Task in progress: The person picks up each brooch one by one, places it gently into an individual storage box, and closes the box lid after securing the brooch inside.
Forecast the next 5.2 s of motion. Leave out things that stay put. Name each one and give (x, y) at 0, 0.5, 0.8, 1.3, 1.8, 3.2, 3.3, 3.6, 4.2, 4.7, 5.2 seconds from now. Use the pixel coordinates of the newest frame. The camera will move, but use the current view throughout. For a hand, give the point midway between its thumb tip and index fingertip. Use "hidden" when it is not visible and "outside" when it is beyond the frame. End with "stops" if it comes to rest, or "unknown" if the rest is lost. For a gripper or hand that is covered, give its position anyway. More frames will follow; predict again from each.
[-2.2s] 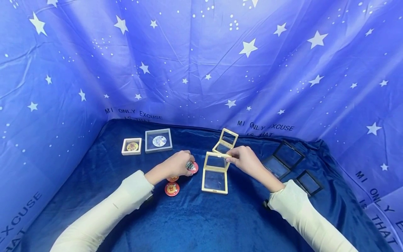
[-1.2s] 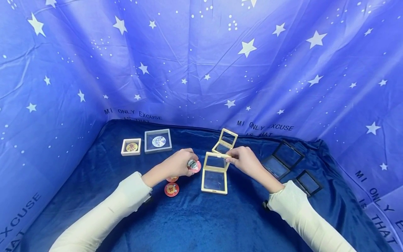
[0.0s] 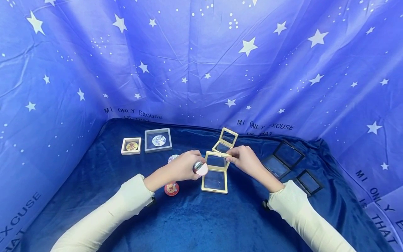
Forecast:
red and green round brooch: (200, 168) (207, 173) (210, 175) (214, 176) stops
left hand: (208, 172) (214, 176) (218, 178) (221, 178) (221, 181) (222, 184) (222, 183) (222, 184) (222, 180) (224, 162) (216, 148)

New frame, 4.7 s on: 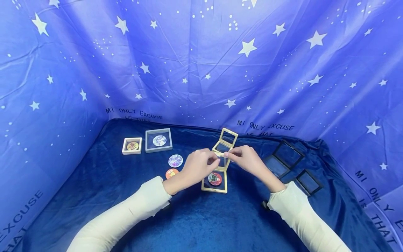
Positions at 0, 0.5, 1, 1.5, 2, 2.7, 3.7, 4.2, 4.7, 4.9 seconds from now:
left hand: (223, 162) (216, 148) (214, 152) (215, 153) (214, 153) (213, 156) (212, 161) (213, 164) (214, 166) (214, 167)
right hand: (231, 156) (232, 154) (231, 156) (230, 156) (229, 156) (229, 158) (229, 162) (228, 166) (228, 169) (227, 170)

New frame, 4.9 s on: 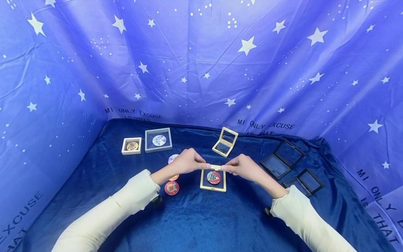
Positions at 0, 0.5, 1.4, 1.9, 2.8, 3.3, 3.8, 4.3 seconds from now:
left hand: (214, 167) (214, 170) (213, 173) (213, 173) (212, 177) (211, 180) stops
right hand: (227, 170) (227, 172) (227, 178) (226, 179) (228, 181) (228, 183) stops

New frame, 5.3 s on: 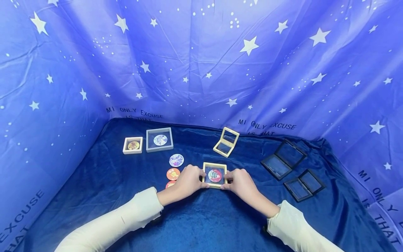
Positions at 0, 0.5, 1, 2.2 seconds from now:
right hand: (227, 185) (227, 186) (227, 185) (234, 173)

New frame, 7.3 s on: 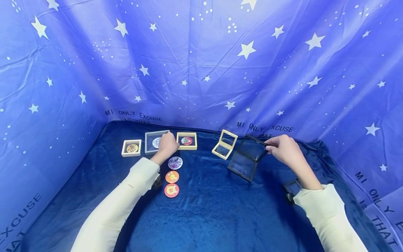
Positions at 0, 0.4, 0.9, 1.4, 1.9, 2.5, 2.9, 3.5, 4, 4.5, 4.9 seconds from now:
large black hinged display box: (248, 158) (235, 163) (223, 167) (217, 171) stops
left hand: (180, 145) (179, 146) (179, 146) (179, 146) (179, 147) (183, 157) (184, 159) (184, 162) stops
right hand: (272, 146) (257, 149) (244, 153) (236, 155) (233, 156) stops

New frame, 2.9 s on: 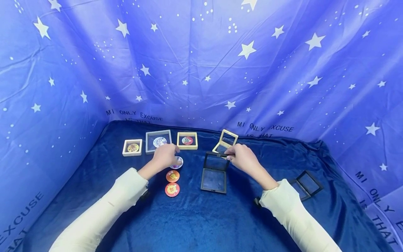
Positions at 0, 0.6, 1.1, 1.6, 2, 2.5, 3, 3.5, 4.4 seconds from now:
large black hinged display box: (215, 172) (215, 173) (215, 172) (215, 172) (215, 172) (215, 171) (215, 171) (212, 167) (210, 164)
purple and white round brooch: (176, 162) (176, 162) (177, 162) (177, 162) (178, 161) (179, 161) (180, 160) (183, 158) (195, 161)
left hand: (184, 158) (185, 162) (185, 163) (184, 163) (184, 163) (185, 163) (186, 162) (190, 161) (202, 163)
right hand: (232, 156) (232, 156) (232, 156) (232, 156) (231, 155) (232, 155) (232, 155) (229, 151) (225, 149)

